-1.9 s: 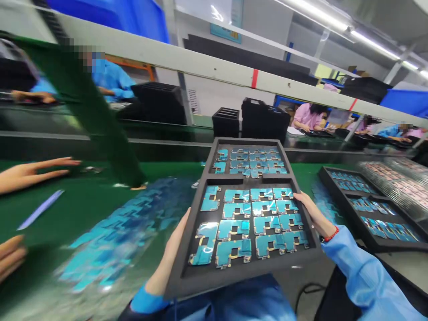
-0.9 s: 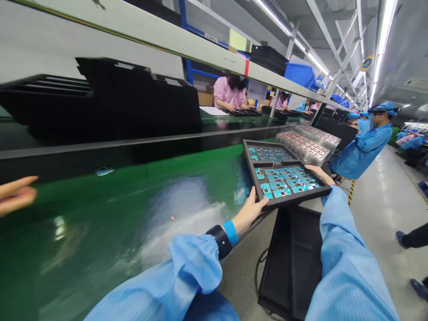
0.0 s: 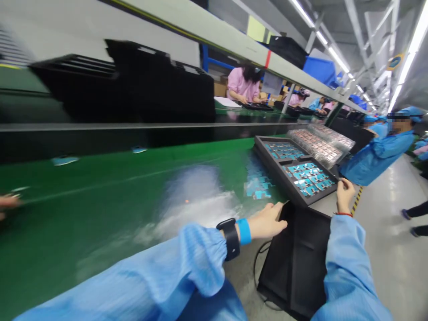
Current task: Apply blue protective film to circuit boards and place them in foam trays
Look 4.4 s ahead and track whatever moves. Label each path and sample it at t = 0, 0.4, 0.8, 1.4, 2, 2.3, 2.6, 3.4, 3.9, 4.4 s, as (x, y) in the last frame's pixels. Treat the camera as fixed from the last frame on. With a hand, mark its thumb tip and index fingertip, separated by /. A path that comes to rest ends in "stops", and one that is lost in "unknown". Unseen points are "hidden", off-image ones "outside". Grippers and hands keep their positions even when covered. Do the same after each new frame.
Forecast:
stack of clear plastic sheets: (194, 201) (202, 219) (198, 219) (192, 211) (193, 214) (194, 217) (173, 223) (162, 239) (148, 262) (156, 301)
left hand: (287, 222)/(287, 209) (189, 229)/(192, 209) (177, 231)/(169, 210) (176, 243)/(160, 219) (187, 268)/(185, 225) (167, 255)/(153, 220) (165, 264)/(142, 222) (155, 320)/(144, 246) outside/(140, 286) outside

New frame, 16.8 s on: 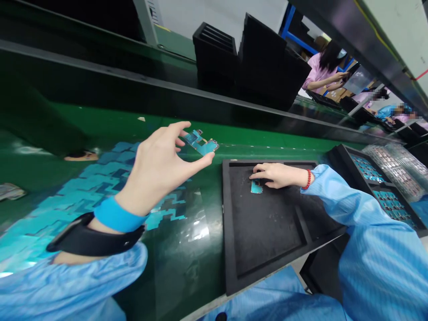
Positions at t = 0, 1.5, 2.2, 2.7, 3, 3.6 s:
circuit board with blue film: (257, 185) (236, 170) stops
circuit board with blue film: (201, 143) (244, 176) (257, 169) stops
left hand: (212, 152)/(190, 124) (231, 186)/(240, 154) (229, 194)/(231, 199) (206, 176)/(208, 174) (146, 184)/(145, 189) unknown
right hand: (267, 182)/(251, 179) (249, 167)/(251, 169) (262, 171)/(266, 171) (262, 174)/(267, 172) (204, 223)/(204, 198) (163, 210)/(159, 201)

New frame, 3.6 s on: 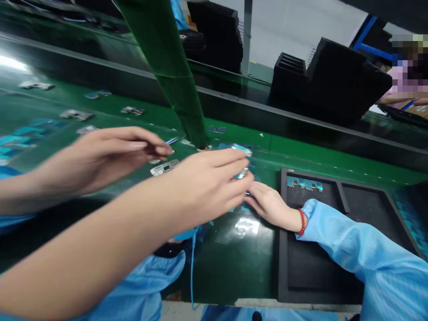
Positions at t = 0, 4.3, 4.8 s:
right hand: (242, 199)/(239, 191) outside (351, 308)/(339, 305)

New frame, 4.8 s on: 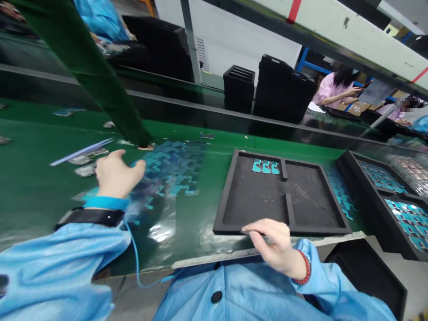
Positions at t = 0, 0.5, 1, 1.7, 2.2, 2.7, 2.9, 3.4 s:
circuit board with blue film: (207, 136) (207, 136) (207, 136) (219, 138) (228, 131) (246, 163) stops
piece of blue protective film: hidden (223, 184) (224, 162) (235, 178) (260, 161) (272, 153) (272, 154) (270, 155)
left hand: (154, 150)/(139, 143) (221, 184)/(221, 195) (209, 160)/(210, 172) (218, 141)/(216, 136) (228, 133)/(223, 129) (251, 161)/(249, 161) (249, 165)/(248, 163) (246, 168)/(249, 170)
right hand: (253, 232)/(244, 232) (228, 194)/(229, 198) (232, 157)/(236, 164) (246, 175)/(246, 181) (269, 162)/(270, 165) (282, 155)/(283, 158) (281, 156)/(282, 159) (280, 158)/(281, 159)

